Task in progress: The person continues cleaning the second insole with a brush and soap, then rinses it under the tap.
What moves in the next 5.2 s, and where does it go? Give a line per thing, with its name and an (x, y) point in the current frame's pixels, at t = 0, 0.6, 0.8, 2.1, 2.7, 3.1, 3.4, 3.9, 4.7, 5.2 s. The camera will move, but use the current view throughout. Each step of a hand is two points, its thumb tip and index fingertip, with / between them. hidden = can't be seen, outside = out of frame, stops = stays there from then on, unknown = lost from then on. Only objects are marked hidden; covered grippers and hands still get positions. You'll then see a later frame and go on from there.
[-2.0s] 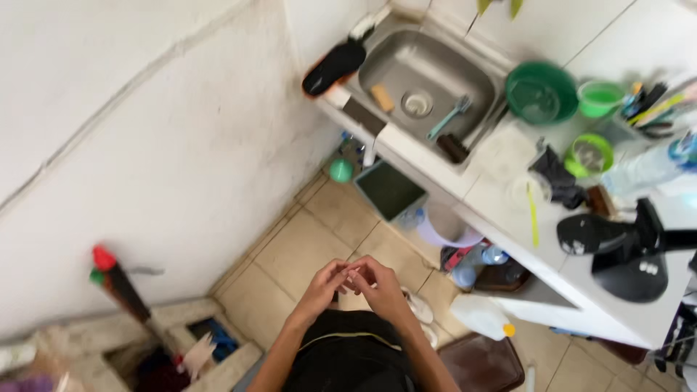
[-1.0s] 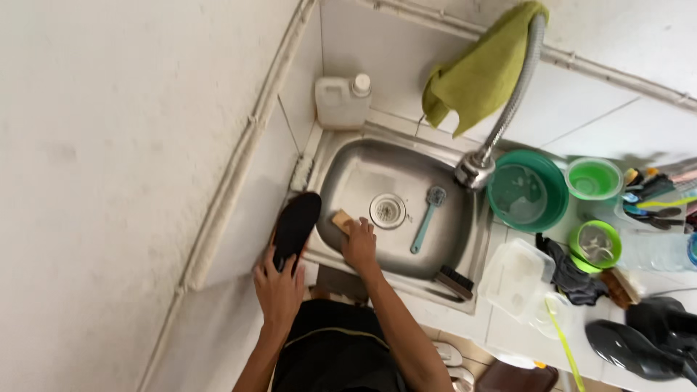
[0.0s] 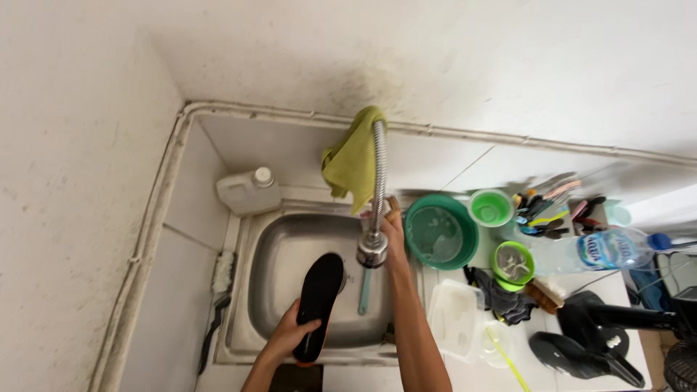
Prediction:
black and orange insole: (318, 305) (300, 320) (287, 313) (283, 309) (303, 306) (335, 305) (353, 291) (337, 282) (290, 272) (291, 275)
small light wooden scrub brush: (386, 213) (368, 284) (361, 313) (359, 303) (394, 260) (413, 238) (451, 219) (438, 220) (287, 240) (284, 254)
left hand: (322, 322)/(316, 301) (301, 327)/(294, 301) (289, 332)/(281, 308) (288, 316)/(276, 300) (304, 317)/(294, 299) (334, 320)/(326, 305) (355, 305)/(344, 301) (338, 292)/(330, 293) (299, 293)/(290, 297) (299, 293)/(290, 299)
right hand: (372, 216)/(377, 201) (367, 248)/(359, 244) (354, 275)/(348, 296) (346, 285)/(342, 288) (377, 174)/(369, 167) (408, 209)/(425, 208) (434, 223)/(450, 212) (430, 239)/(442, 214) (288, 255)/(285, 236) (299, 274)/(295, 265)

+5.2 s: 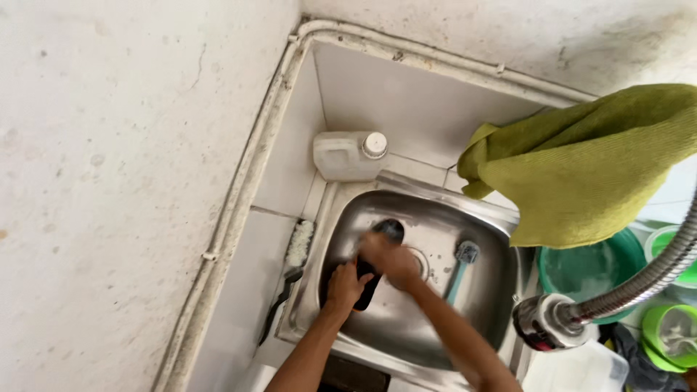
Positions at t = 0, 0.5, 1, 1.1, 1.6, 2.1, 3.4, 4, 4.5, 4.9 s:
black and orange insole: (372, 267) (373, 250) (372, 255) (371, 261) (368, 268) (373, 259) (377, 259) (396, 279) (365, 265) (364, 263)
small light wooden scrub brush: (371, 244) (370, 247) (400, 218) (367, 256) (369, 232) (389, 214) (402, 267) (579, 260) (370, 235) (373, 224)
left hand: (370, 277)/(357, 279) (367, 270)/(354, 269) (372, 278)/(354, 276) (365, 280)/(355, 280) (374, 274)/(358, 273) (374, 276)/(357, 277) (376, 265)/(370, 255) (394, 290)/(397, 261) (369, 279)/(357, 267) (372, 278)/(356, 252)
right hand: (375, 258)/(373, 246) (355, 259)/(360, 238) (390, 226)/(393, 210) (359, 267)/(354, 252) (364, 245)/(365, 226) (379, 223)/(383, 211) (392, 270)/(403, 259) (558, 267)/(593, 242) (369, 242)/(370, 224) (364, 234)/(374, 213)

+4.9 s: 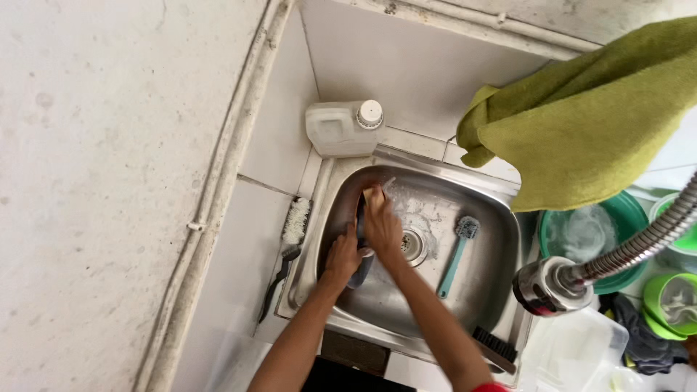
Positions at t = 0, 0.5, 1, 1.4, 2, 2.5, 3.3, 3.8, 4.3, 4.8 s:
black and orange insole: (363, 237) (367, 239) (368, 239) (370, 239) (369, 239) (373, 239) (373, 237) (377, 238) (400, 257) (374, 221)
small light wooden scrub brush: (371, 198) (373, 222) (394, 202) (385, 224) (392, 208) (379, 235) (377, 231) (382, 252) (411, 236) (367, 226)
left hand: (370, 252)/(354, 227) (366, 256)/(357, 228) (373, 250)/(359, 226) (367, 250)/(360, 221) (370, 254)/(362, 226) (367, 258)/(361, 227) (370, 254)/(361, 227) (373, 253)/(367, 224) (391, 250)/(363, 222) (361, 241)/(351, 232)
right hand: (362, 208)/(373, 187) (374, 239)/(371, 212) (384, 214)/(390, 192) (374, 232)/(385, 214) (385, 220)/(388, 200) (367, 254)/(380, 232) (370, 242)/(378, 219) (375, 253)/(380, 261) (408, 257)/(406, 239) (358, 238)/(369, 209)

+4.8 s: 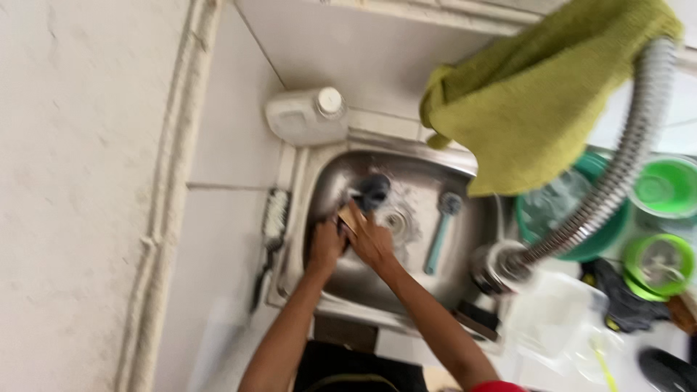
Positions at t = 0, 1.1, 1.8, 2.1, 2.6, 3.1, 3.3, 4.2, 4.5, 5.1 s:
black and orange insole: (359, 211) (355, 222) (355, 226) (356, 222) (370, 230) (361, 216) (357, 217) (346, 228) (348, 217) (357, 240)
small light wooden scrub brush: (352, 218) (372, 194) (370, 196) (353, 221) (372, 213) (357, 238) (356, 263) (357, 263) (398, 246) (399, 202)
left hand: (347, 233)/(338, 224) (353, 248)/(343, 238) (358, 241)/(338, 230) (352, 247)/(346, 229) (373, 220)/(379, 218) (352, 205)/(388, 215) (340, 196)/(377, 200) (329, 213)/(359, 209) (329, 206)/(344, 205) (341, 271)/(331, 254)
right hand: (344, 229)/(352, 200) (374, 208)/(366, 189) (368, 204)/(357, 188) (346, 230)/(339, 209) (364, 213)/(368, 205) (357, 254)/(367, 235) (354, 280)/(362, 258) (356, 276)/(358, 255) (396, 245)/(400, 236) (390, 224)/(394, 197)

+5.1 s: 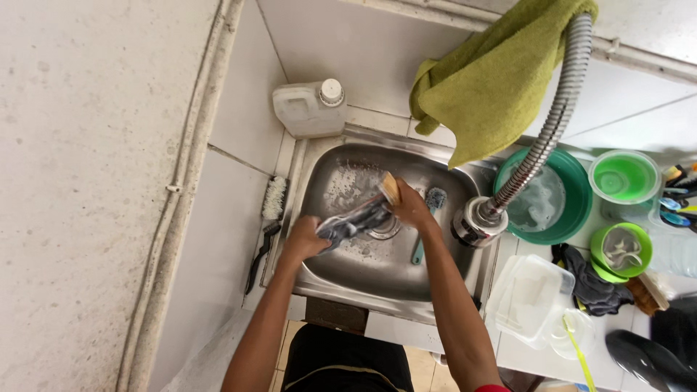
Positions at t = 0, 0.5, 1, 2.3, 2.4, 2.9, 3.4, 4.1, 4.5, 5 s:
small light wooden scrub brush: (390, 188) (357, 201) (367, 178) (354, 211) (380, 180) (364, 200) (363, 201) (373, 180) (382, 178) (374, 212)
left hand: (335, 253)/(326, 238) (348, 230)/(336, 223) (342, 235)/(336, 232) (341, 237)/(336, 236) (340, 236)/(336, 230) (339, 238)/(335, 232) (341, 235)/(333, 226) (340, 233)/(335, 228) stops
right hand: (381, 209)/(385, 184) (352, 217)/(352, 198) (357, 185)/(357, 164) (349, 227)/(348, 209) (367, 188)/(382, 182) (357, 207)/(362, 188) (348, 210)/(349, 189) (360, 187)/(363, 172) (369, 183)/(378, 165) (364, 223)/(370, 202)

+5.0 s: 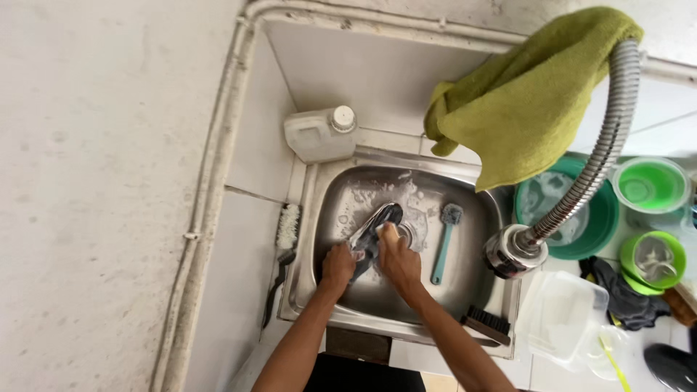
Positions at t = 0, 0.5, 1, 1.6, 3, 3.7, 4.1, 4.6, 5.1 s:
black and orange insole: (368, 241) (366, 236) (361, 231) (371, 222) (358, 239) (380, 222) (358, 226) (361, 234) (373, 239)
small light wooden scrub brush: (389, 233) (390, 202) (366, 218) (390, 229) (373, 203) (399, 232) (364, 214) (379, 194) (544, 191)
left hand: (359, 258)/(351, 255) (364, 254)/(351, 250) (353, 251)/(346, 249) (365, 233)/(369, 234) (370, 252)/(350, 240) (382, 268)/(374, 234) (365, 252)/(346, 239) (368, 250)/(341, 237) (378, 257)/(371, 245)
right hand: (379, 245)/(384, 223) (379, 207)/(378, 187) (362, 231)/(358, 211) (380, 240)/(384, 231) (367, 214)/(363, 197) (379, 227)/(391, 218) (353, 225)/(352, 206) (362, 209)/(364, 189) (521, 203)/(550, 185)

